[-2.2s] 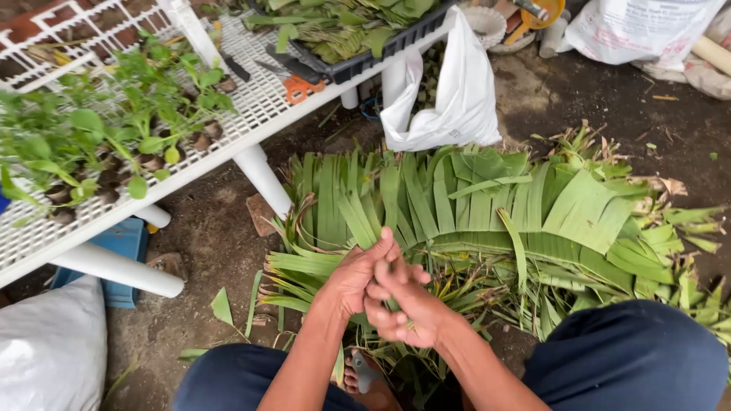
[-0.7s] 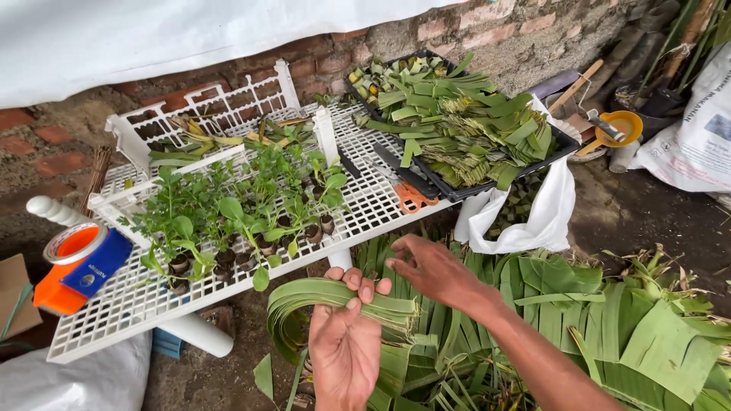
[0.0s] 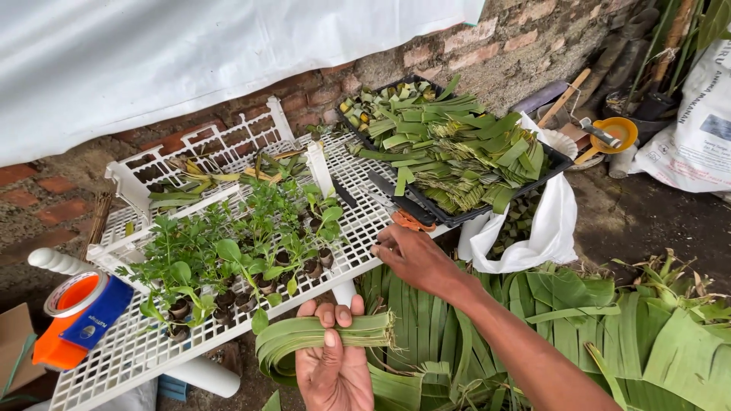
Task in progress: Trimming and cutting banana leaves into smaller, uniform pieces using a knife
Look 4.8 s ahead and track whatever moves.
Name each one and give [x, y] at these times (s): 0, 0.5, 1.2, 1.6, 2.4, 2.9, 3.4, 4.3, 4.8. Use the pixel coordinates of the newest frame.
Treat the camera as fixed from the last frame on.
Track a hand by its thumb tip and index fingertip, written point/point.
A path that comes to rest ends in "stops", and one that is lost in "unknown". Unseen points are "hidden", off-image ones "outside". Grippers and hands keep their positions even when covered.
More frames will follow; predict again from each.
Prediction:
bundle of long banana leaf strips: [308, 333] [310, 335] [315, 332] [339, 345] [428, 364] [437, 361] [435, 357] [450, 360] [448, 353]
black-handled knife: [343, 192] [336, 188] [366, 189] [513, 367] [541, 392] [553, 373] [582, 381] [637, 396] [556, 394]
left hand: [328, 335]/[311, 308] [337, 337]/[319, 307] [334, 333]/[323, 300] [359, 339]/[350, 314] [479, 360]/[459, 334] [467, 357]/[453, 326] [446, 347]/[443, 317] [471, 362]/[461, 321] [474, 351]/[476, 329]
right hand: [375, 250]/[378, 248] [354, 199]/[347, 198] [371, 206]/[375, 195] [476, 377]/[484, 388] [521, 389]/[528, 367] [537, 390]/[544, 359] outside outside/[571, 402] [540, 408]/[545, 373]

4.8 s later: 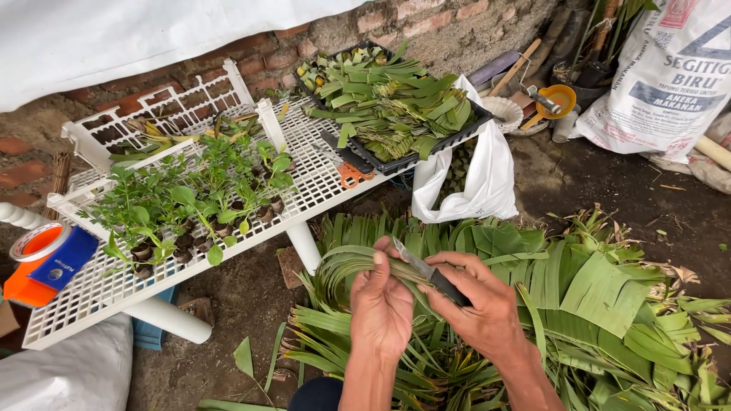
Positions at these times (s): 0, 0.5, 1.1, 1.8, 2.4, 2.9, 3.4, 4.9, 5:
black-handled knife: [432, 274] [433, 299] [465, 273] [482, 273] [458, 262] [473, 274] [463, 270] [465, 260] [467, 260]
left hand: [382, 255]/[388, 242] [358, 256]/[370, 251] [405, 262]/[395, 235] [399, 263]/[386, 233] [411, 266]/[393, 234] [395, 261]/[388, 235] [398, 262]/[387, 235] [404, 265]/[396, 238] [405, 264]/[397, 239]
right hand: [427, 291]/[430, 264] [425, 341]/[426, 293] [436, 301]/[453, 262] [451, 291]/[462, 287] [440, 282]/[447, 278] [445, 293]/[451, 290] [431, 290]/[438, 275] [440, 291]/[445, 291] [440, 292]/[447, 292]

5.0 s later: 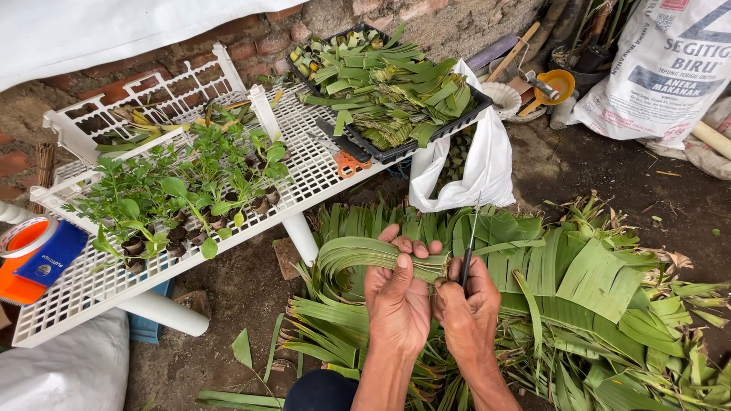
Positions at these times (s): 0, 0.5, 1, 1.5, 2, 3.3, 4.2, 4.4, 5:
bundle of long banana leaf strips: [368, 252] [369, 251] [373, 254] [383, 255] [386, 248] [386, 273] [479, 293] [446, 288] [473, 295]
black-handled knife: [469, 251] [441, 252] [435, 271] [471, 299] [489, 272] [466, 326] [520, 272] [523, 269] [507, 324]
left hand: [407, 257]/[398, 231] [400, 256]/[394, 229] [397, 258]/[401, 235] [396, 259]/[397, 235] [431, 279]/[427, 247] [404, 271]/[407, 263] [459, 337]/[454, 309] [455, 317]/[457, 325] [478, 319]/[480, 317]
right hand: [443, 284]/[450, 285] [443, 282]/[433, 289] [444, 293]/[430, 305] [474, 315]/[452, 324] [462, 287]/[447, 286] [430, 339]/[449, 351] [476, 271]/[494, 280] [530, 288]/[504, 310] [517, 323]/[485, 296]

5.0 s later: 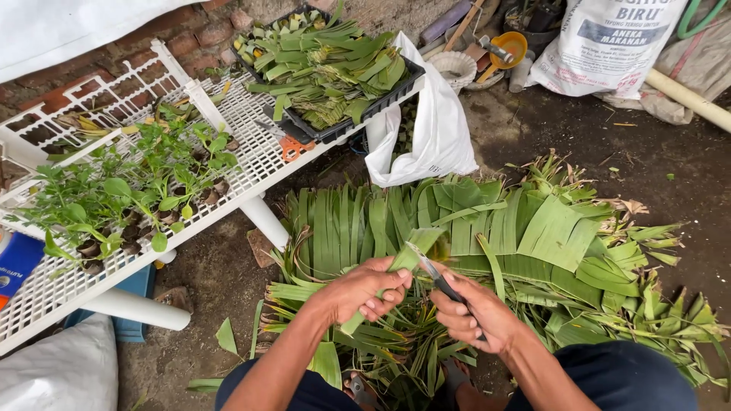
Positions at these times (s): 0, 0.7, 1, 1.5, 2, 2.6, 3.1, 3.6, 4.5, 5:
bundle of long banana leaf strips: [405, 258] [399, 229] [402, 227] [401, 221] [399, 209] [400, 211] [398, 210] [397, 210] [402, 274] [372, 299]
black-handled knife: [440, 281] [429, 239] [422, 243] [416, 242] [406, 231] [408, 231] [405, 232] [402, 230] [407, 240] [410, 245]
left hand: [410, 279]/[414, 277] [400, 244]/[406, 252] [399, 243]/[404, 252] [396, 238]/[399, 252] [391, 233]/[400, 243] [390, 235]/[394, 231] [387, 233]/[396, 232] [387, 230]/[392, 228] [371, 206]/[395, 240] [406, 262]/[403, 262]
right hand: [447, 278]/[421, 258] [436, 228]/[462, 265] [432, 238]/[411, 228] [425, 242]/[408, 223] [417, 234]/[400, 212] [416, 234]/[399, 213] [415, 234]/[397, 212] [412, 232]/[395, 210] [420, 252]/[392, 238] [420, 259]/[419, 267]

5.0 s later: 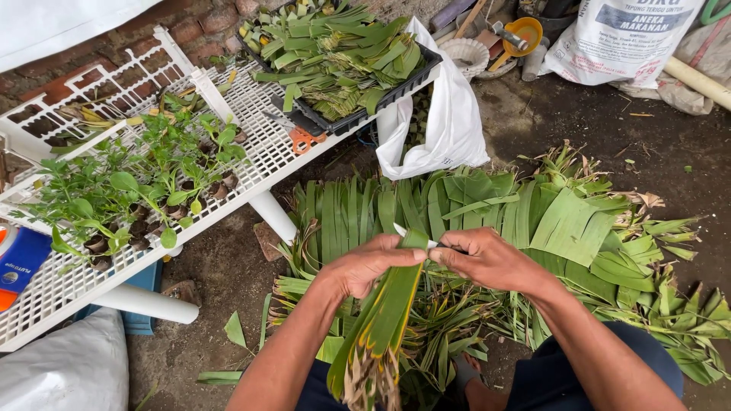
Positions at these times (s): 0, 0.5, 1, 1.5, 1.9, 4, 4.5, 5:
bundle of long banana leaf strips: [391, 299] [393, 313] [376, 340] [357, 369] [435, 282] hidden hidden [519, 203]
black-handled knife: [429, 243] [428, 260] [428, 281] [529, 178] [437, 244] hidden hidden [540, 213]
stack of short cut banana leaf pieces: hidden hidden hidden [340, 360] [397, 231] [343, 22] [361, 24] [351, 35]
left hand: [428, 261]/[422, 260] [432, 285]/[433, 275] [417, 313]/[409, 294] [394, 355]/[399, 351] [424, 237]/[409, 234] [412, 14]/[378, 30] [428, 26]/[406, 43] [451, 20]/[441, 16]
right hand: [441, 257]/[440, 265] [444, 269]/[434, 276] [447, 288]/[436, 295] [521, 230]/[509, 214] [442, 261]/[436, 272] unknown

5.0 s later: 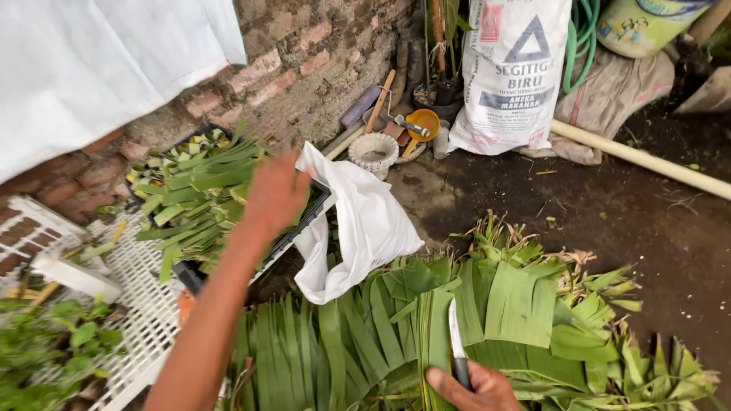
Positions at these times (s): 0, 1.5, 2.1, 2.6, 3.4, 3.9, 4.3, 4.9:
bundle of long banana leaf strips: [434, 342] outside outside outside outside outside outside outside
black-handled knife: [458, 352] outside outside outside outside outside outside outside
left hand: [311, 170]/[302, 165] outside outside outside outside outside outside outside
right hand: [429, 374]/[473, 395] outside outside outside outside outside outside outside

